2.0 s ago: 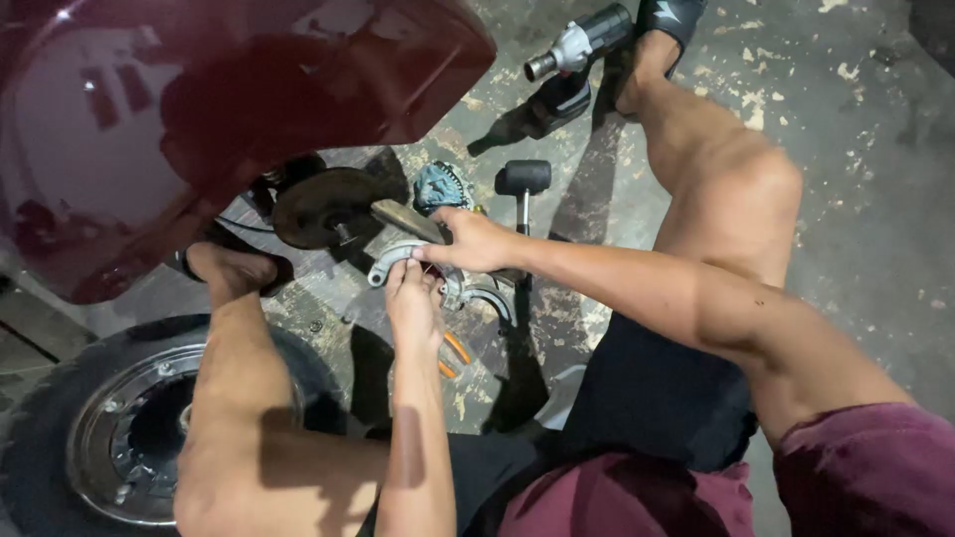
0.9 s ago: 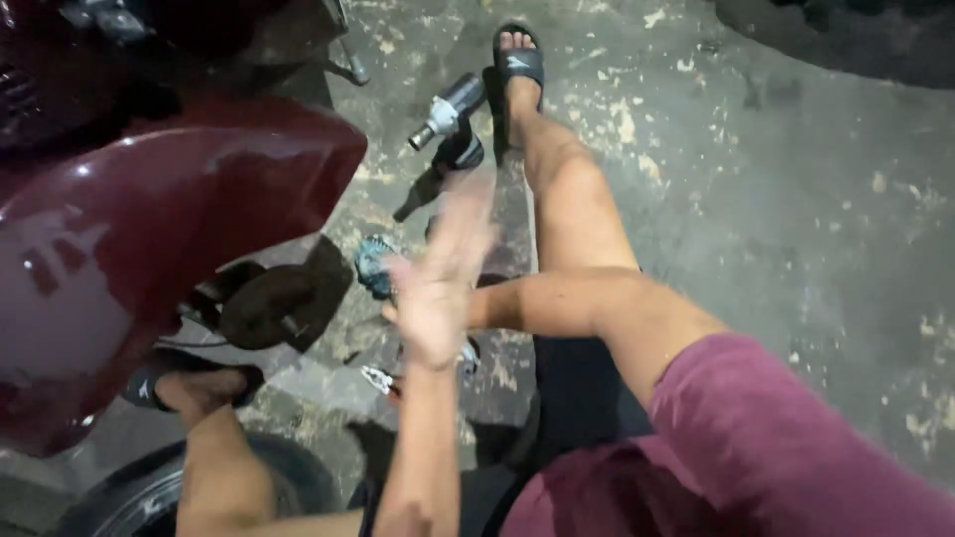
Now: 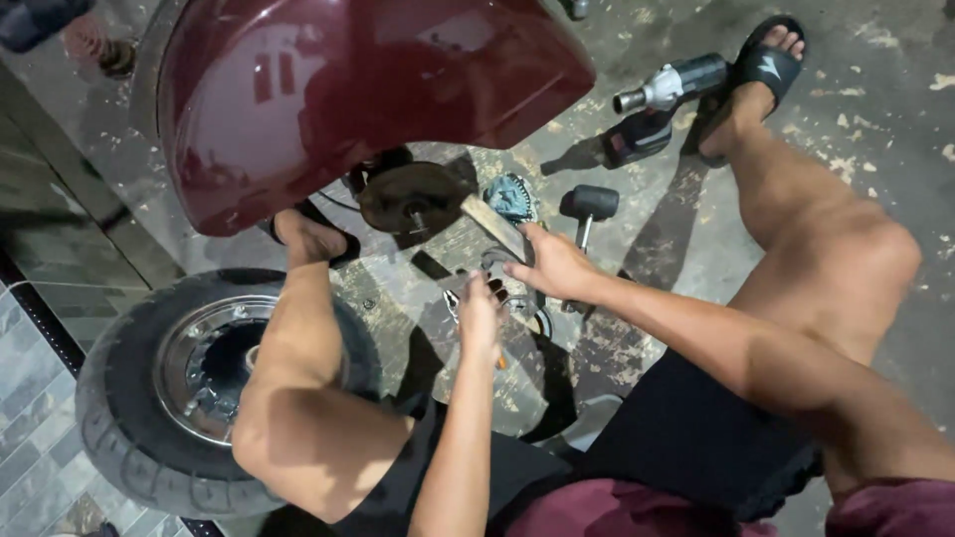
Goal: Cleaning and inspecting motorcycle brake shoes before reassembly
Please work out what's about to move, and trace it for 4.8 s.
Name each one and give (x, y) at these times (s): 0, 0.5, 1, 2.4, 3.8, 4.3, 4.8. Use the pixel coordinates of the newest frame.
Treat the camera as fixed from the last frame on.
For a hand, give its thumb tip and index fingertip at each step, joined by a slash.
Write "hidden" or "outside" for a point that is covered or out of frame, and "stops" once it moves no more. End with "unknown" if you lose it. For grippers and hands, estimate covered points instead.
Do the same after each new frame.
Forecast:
curved silver brake shoe: (491, 263) (497, 278) (493, 284) (480, 296) (486, 303) stops
wooden-handled wire brush: (507, 234) (498, 253) (548, 237) (533, 281) (539, 294) (543, 267) (545, 264)
left hand: (475, 273)/(490, 277) (487, 252)/(498, 256) (459, 248)/(505, 278) (451, 257)/(487, 267) (456, 263)/(488, 277) (454, 266)/(486, 281) (460, 270)/(489, 287)
right hand: (514, 274)/(524, 237) (504, 294)/(507, 233) (542, 259)/(547, 224) (545, 293)/(542, 272) (551, 299)/(553, 282) (552, 288)/(549, 263) (554, 283)/(555, 267)

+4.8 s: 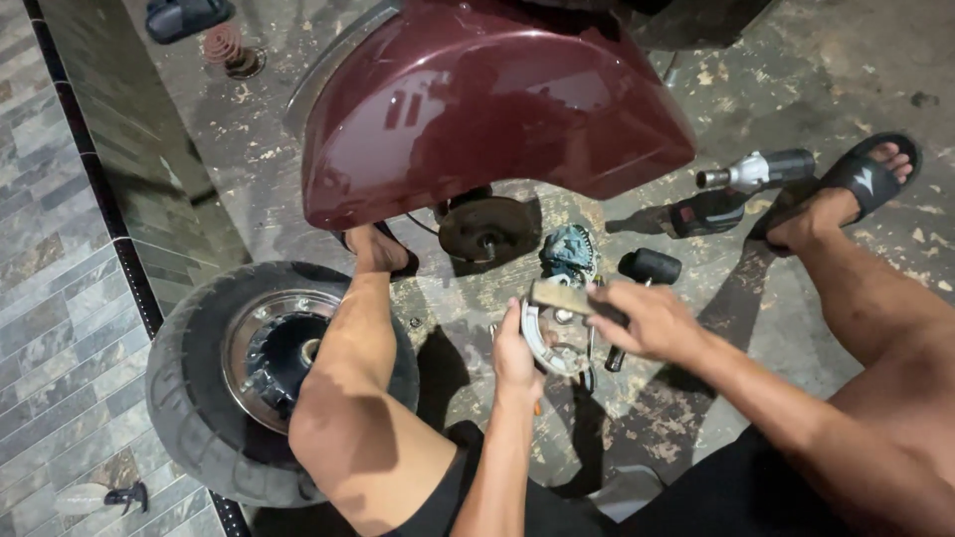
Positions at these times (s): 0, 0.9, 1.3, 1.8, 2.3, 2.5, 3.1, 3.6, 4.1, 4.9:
curved silver brake shoe: (531, 331) (532, 329) (523, 322) (522, 329) (514, 310) (512, 294) (498, 287) (495, 290) (550, 302) (541, 296)
wooden-handled wire brush: (586, 304) (587, 303) (567, 331) (575, 307) (565, 315) (563, 317) (550, 299) (553, 303) (575, 239) (568, 264)
left hand: (508, 296)/(532, 316) (510, 291)/(535, 310) (508, 284)/(534, 300) (500, 289)/(525, 306) (498, 283)/(523, 290) (489, 277)/(511, 278) (481, 262)/(504, 257) (477, 267)/(500, 255) (547, 282)/(533, 256) (569, 307)/(532, 264)
right hand: (592, 324)/(595, 309) (593, 321)/(596, 305) (580, 336)/(580, 323) (586, 326)/(588, 311) (576, 335)/(578, 319) (573, 333)/(574, 311) (561, 317)/(557, 290) (562, 318)/(556, 292) (594, 269)/(591, 247) (582, 258)/(582, 249)

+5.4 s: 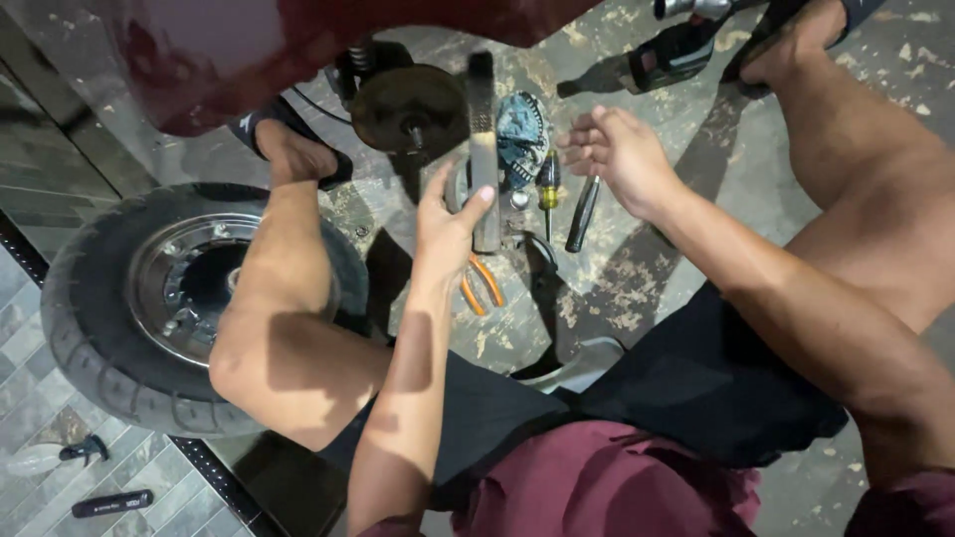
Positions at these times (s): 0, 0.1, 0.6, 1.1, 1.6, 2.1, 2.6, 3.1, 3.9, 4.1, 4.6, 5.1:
curved silver brake shoe: (461, 191) (465, 184) (466, 175) (460, 171) (504, 203) (500, 201) (519, 207) (523, 204) (472, 196) (468, 201) (447, 188) (448, 197)
wooden-handled wire brush: (483, 154) (495, 157) (499, 149) (488, 145) (526, 170) (526, 163) (542, 178) (561, 174) (530, 199) (533, 218) (531, 215) (592, 159)
left hand: (490, 196)/(458, 161) (499, 193)/(458, 160) (498, 176)/(463, 152) (482, 167)/(455, 148) (534, 213)/(494, 186) (534, 196)/(490, 177) (544, 204)/(512, 186) (532, 201)/(522, 190) (453, 175)/(461, 184) (444, 169)/(452, 175) (418, 167)/(430, 172) (418, 178)/(430, 182)
right hand: (601, 110)/(576, 124) (603, 107)/(578, 125) (590, 112)/(568, 131) (593, 117)/(571, 137) (548, 170)/(546, 155) (534, 184)/(539, 183) (542, 187)/(551, 185) (563, 181)/(569, 175) (548, 223)/(541, 195) (553, 236)/(543, 217) (561, 229)/(548, 215) (600, 187)/(599, 143)

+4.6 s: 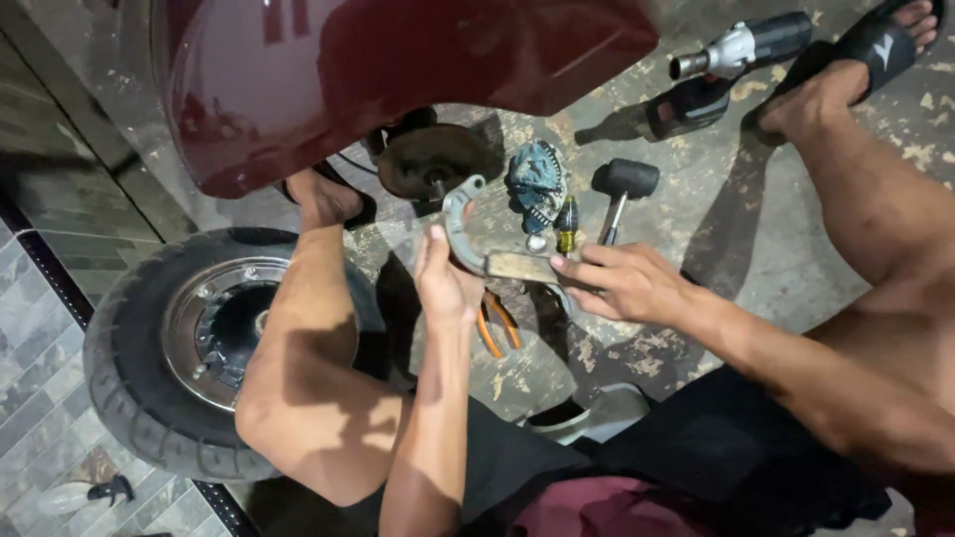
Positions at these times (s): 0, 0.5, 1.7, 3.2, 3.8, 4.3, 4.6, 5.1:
curved silver brake shoe: (461, 243) (462, 250) (463, 271) (468, 279) (478, 278) (457, 266) (459, 257) (461, 256)
wooden-handled wire brush: (545, 270) (606, 211) (560, 234) (580, 246) (580, 257) (576, 257) (541, 282) (535, 286)
left hand: (433, 223)/(444, 227) (432, 232)/(444, 236) (420, 233)/(451, 267) (412, 251)/(444, 257) (417, 243)/(446, 254) (416, 244)/(433, 246) (423, 246)/(457, 251) (431, 239)/(469, 248)
right hand: (575, 285)/(562, 270) (614, 240)/(614, 196) (593, 252)/(576, 233) (585, 269)/(584, 237) (581, 275)/(579, 241) (584, 280)/(585, 246) (556, 290)/(554, 278) (552, 297)/(548, 294)

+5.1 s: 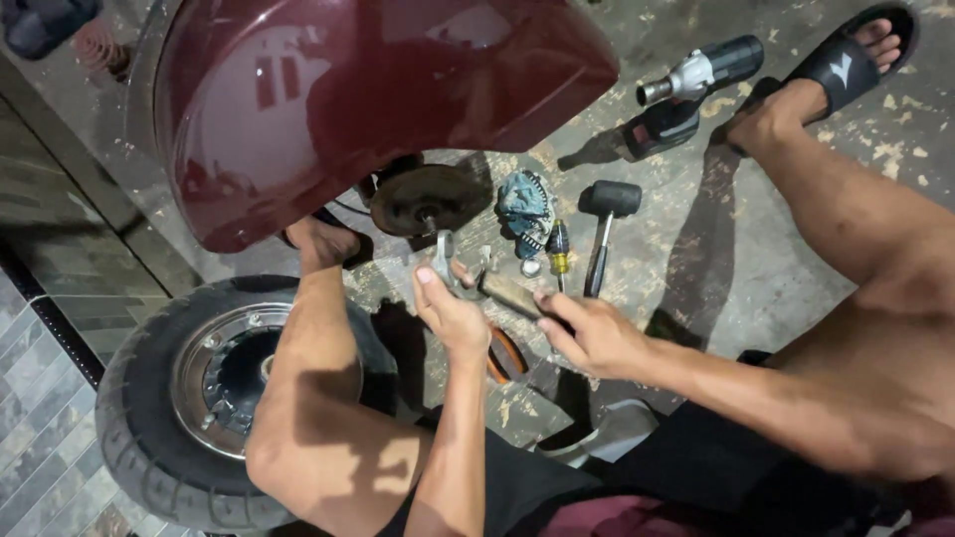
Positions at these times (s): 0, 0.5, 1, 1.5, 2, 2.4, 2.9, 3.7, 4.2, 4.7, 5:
curved silver brake shoe: (454, 282) (449, 277) (455, 276) (455, 273) (454, 298) (471, 300) (468, 306) (489, 299) (498, 286) (528, 269) (526, 271)
wooden-handled wire brush: (530, 304) (525, 303) (535, 296) (534, 291) (588, 240) (583, 239) (598, 224) (581, 244) (584, 236) (593, 231) (606, 222)
left hand: (423, 269)/(460, 274) (414, 265)/(447, 268) (425, 272)/(459, 271) (424, 266)/(456, 262) (401, 274)/(433, 281) (419, 272)/(452, 283) (406, 288)/(448, 289) (431, 270)/(471, 274) (497, 277)/(490, 263) (541, 282)/(524, 258) (537, 288)/(521, 267)
right hand: (547, 313)/(544, 311) (539, 320)/(535, 310) (541, 325)/(537, 315) (542, 320)/(540, 306) (592, 252)/(597, 229) (585, 253)/(590, 224) (606, 241)/(609, 216) (591, 262)/(594, 232) (589, 261)/(592, 226) (599, 249)/(593, 211) (607, 238)/(602, 201)

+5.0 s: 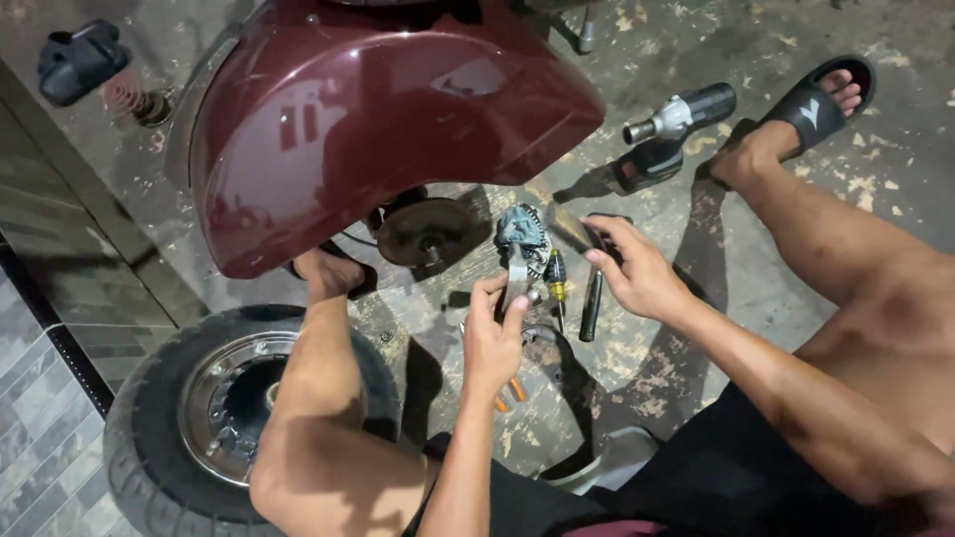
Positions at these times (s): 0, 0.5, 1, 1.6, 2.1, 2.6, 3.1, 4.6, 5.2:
curved silver brake shoe: (515, 286) (513, 287) (510, 302) (482, 296) (484, 298) (484, 290) (482, 288) (477, 311) (456, 284)
wooden-handled wire brush: (588, 240) (578, 245) (584, 238) (578, 255) (572, 276) (560, 288) (559, 285) (556, 275) (564, 256)
left hand: (525, 301)/(511, 283) (521, 304)/(510, 286) (516, 321)/(501, 294) (545, 311)/(543, 290) (536, 308)/(530, 293) (516, 309)/(522, 293) (529, 312)/(518, 278) (512, 313)/(451, 312) (497, 294)/(447, 299)
right hand: (589, 255)/(584, 221) (581, 260)/(573, 227) (587, 249)/(579, 218) (586, 258)/(571, 232) (578, 270)/(558, 251) (567, 282)/(554, 271) (563, 288)/(553, 268) (561, 272)/(546, 263) (585, 280)/(573, 249)

